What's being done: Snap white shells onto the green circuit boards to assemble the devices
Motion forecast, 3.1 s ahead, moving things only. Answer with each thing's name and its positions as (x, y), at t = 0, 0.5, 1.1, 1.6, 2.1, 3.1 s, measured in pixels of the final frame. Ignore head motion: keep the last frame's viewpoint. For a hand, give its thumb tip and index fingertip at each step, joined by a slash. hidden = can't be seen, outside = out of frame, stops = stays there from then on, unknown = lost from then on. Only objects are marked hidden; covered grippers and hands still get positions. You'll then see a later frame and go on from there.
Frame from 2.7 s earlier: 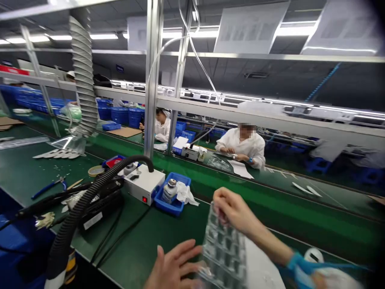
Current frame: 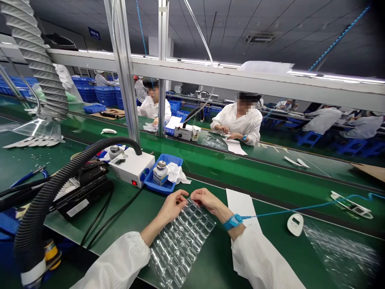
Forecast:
clear plastic sheet of display lenses: (182, 241) (181, 242) (176, 244) (182, 247) (184, 239) (191, 237)
left hand: (187, 203)/(189, 197) (189, 198)/(191, 196) (188, 189)/(187, 190) (191, 197)/(190, 196) (182, 216)/(185, 222) (182, 243)/(188, 243)
right hand: (191, 198)/(193, 201) (190, 197)/(192, 203) (191, 205)/(190, 210) (210, 229)/(209, 238) (206, 234)/(207, 244) (206, 225)/(193, 214)

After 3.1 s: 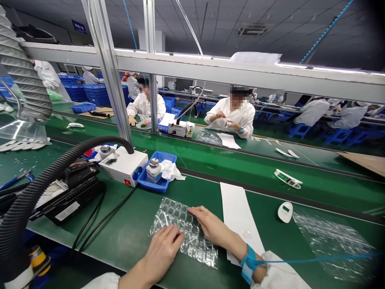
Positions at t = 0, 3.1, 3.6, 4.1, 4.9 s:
white front shell with window: (286, 180) (194, 179) stops
white device body with green circuit board: (291, 178) (204, 183) stops
right hand: (200, 219)/(187, 210) (210, 186)/(202, 180) (224, 218)/(219, 218) (218, 213)/(217, 216) (207, 199)/(206, 202)

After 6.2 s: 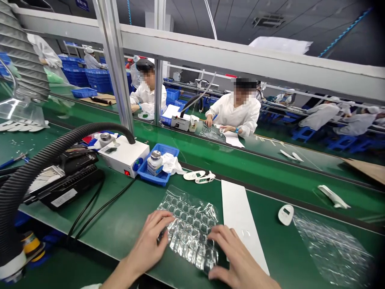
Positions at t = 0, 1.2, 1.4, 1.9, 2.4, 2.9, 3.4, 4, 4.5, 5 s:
clear plastic sheet of display lenses: (185, 228) (185, 228) (186, 228) (187, 228) (184, 239) (178, 236) (176, 233) (181, 225) stops
white front shell with window: (333, 197) (333, 197) (333, 197) (333, 197) (333, 197) (333, 197) (333, 197) (333, 197) (271, 165) (266, 197)
white device body with green circuit board: (336, 197) (336, 197) (336, 197) (336, 197) (336, 197) (336, 197) (336, 197) (336, 197) (274, 166) (280, 201)
left hand: (168, 231)/(178, 221) (171, 203)/(177, 208) (168, 206)/(175, 210) (178, 230)/(185, 211) (162, 239)/(172, 223) (154, 235)/(166, 223) (155, 235)/(164, 224) (196, 198)/(190, 204) (206, 179)/(207, 174) (204, 183)/(209, 181)
right hand: (209, 263)/(207, 243) (223, 221)/(215, 225) (223, 225)/(214, 227) (217, 229)/(198, 216) (226, 243)/(207, 231) (227, 257)/(210, 236) (222, 251)/(212, 232) (256, 201)/(254, 194) (262, 171)/(265, 171) (270, 199)/(258, 198)

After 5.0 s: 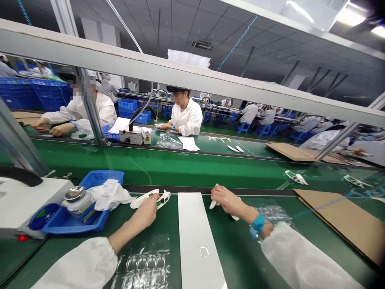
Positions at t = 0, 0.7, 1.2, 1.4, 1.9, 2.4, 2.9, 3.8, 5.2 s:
clear plastic sheet of display lenses: (141, 267) (141, 267) (141, 267) (141, 267) (141, 267) (141, 267) (141, 267) outside outside
white front shell with window: (143, 198) (143, 198) (143, 198) (143, 198) (143, 198) (145, 199) (137, 257) outside (149, 224)
white device body with green circuit board: (161, 201) outside outside outside outside outside outside outside (136, 224)
white front shell with window: (214, 203) (213, 216) stops
white device body with green circuit board: (224, 204) (223, 214) stops
left hand: (155, 207)/(161, 202) outside outside outside outside outside outside outside (146, 225)/(147, 226)
right hand: (221, 200)/(212, 203) outside (132, 285)/outside (148, 228)/(153, 239) (154, 245)/(141, 244) (159, 199)/(157, 200) (136, 226)/(133, 230) (164, 265)/(164, 276) (165, 268)/(163, 279)

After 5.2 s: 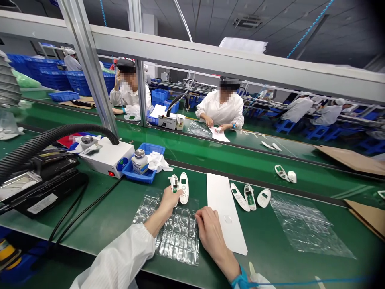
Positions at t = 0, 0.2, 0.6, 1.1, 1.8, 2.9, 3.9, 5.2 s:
clear plastic sheet of display lenses: (171, 227) (164, 225) stops
white front shell with window: (183, 188) (184, 188) (181, 208) (168, 234) (161, 245) outside outside outside
white device body with green circuit board: (174, 185) (175, 186) (168, 202) (155, 229) (149, 239) outside outside outside
small clear display lens: (195, 214) (196, 214) (194, 205) (172, 217) (166, 224) outside outside hidden
left hand: (184, 186)/(183, 188) (183, 186)/(183, 187) (178, 207)/(176, 206) (167, 232)/(164, 234) (161, 240)/(160, 237) outside outside (89, 280)/(101, 259)
right hand: (199, 215)/(197, 222) (204, 213)/(201, 219) (199, 202)/(199, 211) (177, 214)/(177, 223) (165, 226)/(173, 225) outside outside outside/(95, 273)

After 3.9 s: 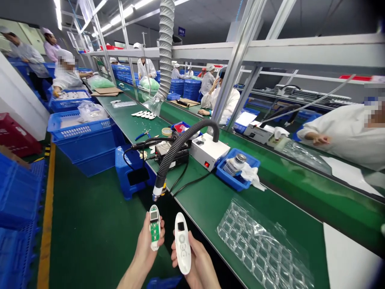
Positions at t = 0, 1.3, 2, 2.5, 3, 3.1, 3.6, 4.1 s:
white front shell with window: (182, 243) (211, 253) outside outside outside outside outside outside
white device body with green circuit board: (155, 227) (204, 249) outside outside (336, 287) (337, 287) outside outside
left hand: (153, 211)/(162, 217) (218, 242)/(212, 230) unknown
right hand: (188, 230)/(175, 241) (215, 259)/(210, 238) outside outside outside (373, 288)/outside outside outside

